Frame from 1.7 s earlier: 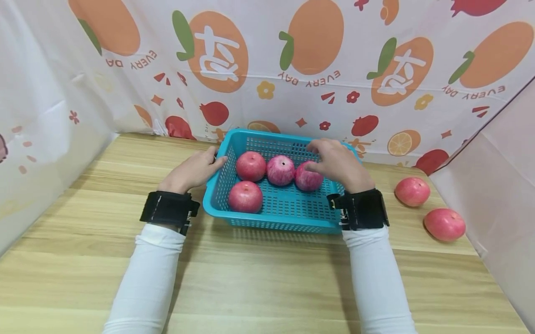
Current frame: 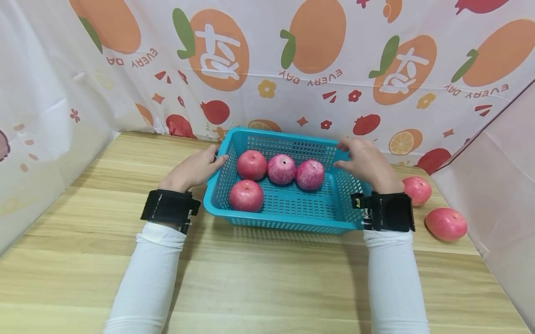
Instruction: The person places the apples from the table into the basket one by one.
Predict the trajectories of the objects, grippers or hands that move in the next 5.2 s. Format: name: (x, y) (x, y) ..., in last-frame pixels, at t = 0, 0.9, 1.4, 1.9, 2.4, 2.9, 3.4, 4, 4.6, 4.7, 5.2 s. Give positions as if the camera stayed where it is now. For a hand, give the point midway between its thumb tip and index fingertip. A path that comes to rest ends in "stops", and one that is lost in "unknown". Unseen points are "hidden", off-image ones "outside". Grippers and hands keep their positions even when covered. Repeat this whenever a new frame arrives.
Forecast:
right hand: (322, 156) (341, 162) (345, 165) (355, 167) (365, 171) (376, 175) (389, 181) (402, 188) (415, 194) (417, 196) (425, 205)

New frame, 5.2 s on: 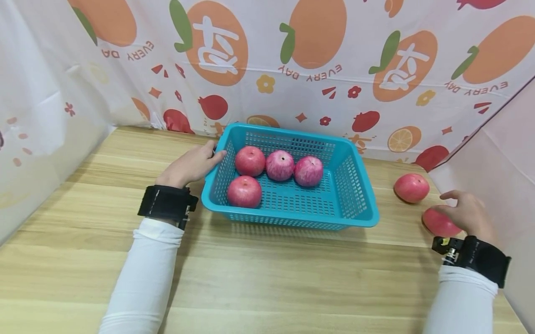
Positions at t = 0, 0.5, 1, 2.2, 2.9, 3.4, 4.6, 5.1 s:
red apple: (441, 222) (441, 222) (438, 222) (435, 224) (437, 226) (438, 223) (439, 213) (439, 206)
right hand: (423, 203) (423, 209) (416, 213) (416, 214) (417, 213) (419, 212) (421, 197) (420, 192)

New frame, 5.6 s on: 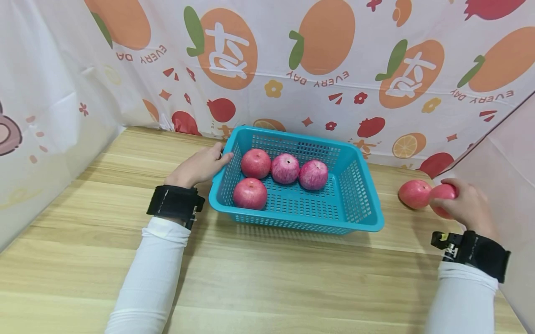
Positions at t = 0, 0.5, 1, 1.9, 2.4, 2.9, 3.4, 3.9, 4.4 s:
red apple: (446, 200) (441, 195) (436, 190) (423, 183) (418, 179) (412, 176) (405, 171) (395, 168) (390, 167)
right hand: (423, 191) (420, 185) (414, 179) (402, 174) (397, 170) (392, 168) (383, 164) (375, 161) (370, 161)

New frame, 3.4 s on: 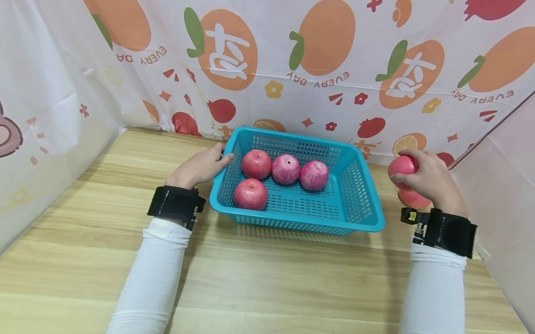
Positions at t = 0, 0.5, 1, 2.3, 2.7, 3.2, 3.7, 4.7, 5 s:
red apple: (405, 172) (396, 169) (391, 168) (362, 165) (353, 164) (343, 164) (334, 166) (316, 172) (312, 173)
right hand: (384, 165) (376, 162) (370, 161) (338, 158) (330, 158) (321, 162) (311, 164) (293, 170) (289, 172)

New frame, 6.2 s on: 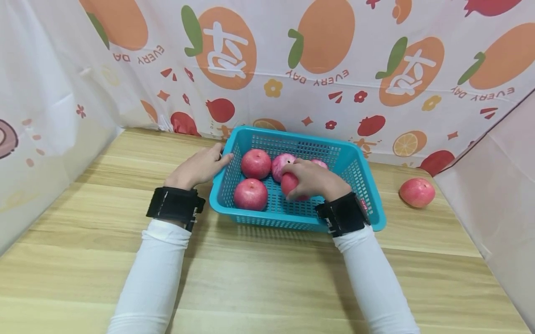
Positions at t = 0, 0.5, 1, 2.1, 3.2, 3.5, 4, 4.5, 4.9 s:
red apple: (294, 186) (292, 191) (290, 193) (291, 197) stops
right hand: (269, 187) (265, 193) (264, 194) (267, 193) (268, 197) (266, 197) (267, 196) (281, 185) (284, 180)

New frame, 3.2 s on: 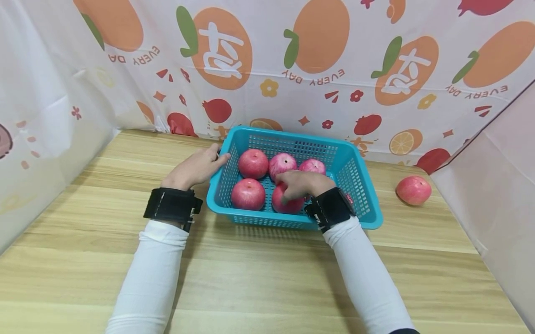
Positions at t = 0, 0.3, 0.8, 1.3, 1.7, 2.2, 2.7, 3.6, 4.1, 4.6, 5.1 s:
right hand: (266, 197) (264, 197) (264, 196) (278, 185) (281, 180) (288, 177) (297, 172) (316, 167) (327, 164) (340, 162) (351, 160)

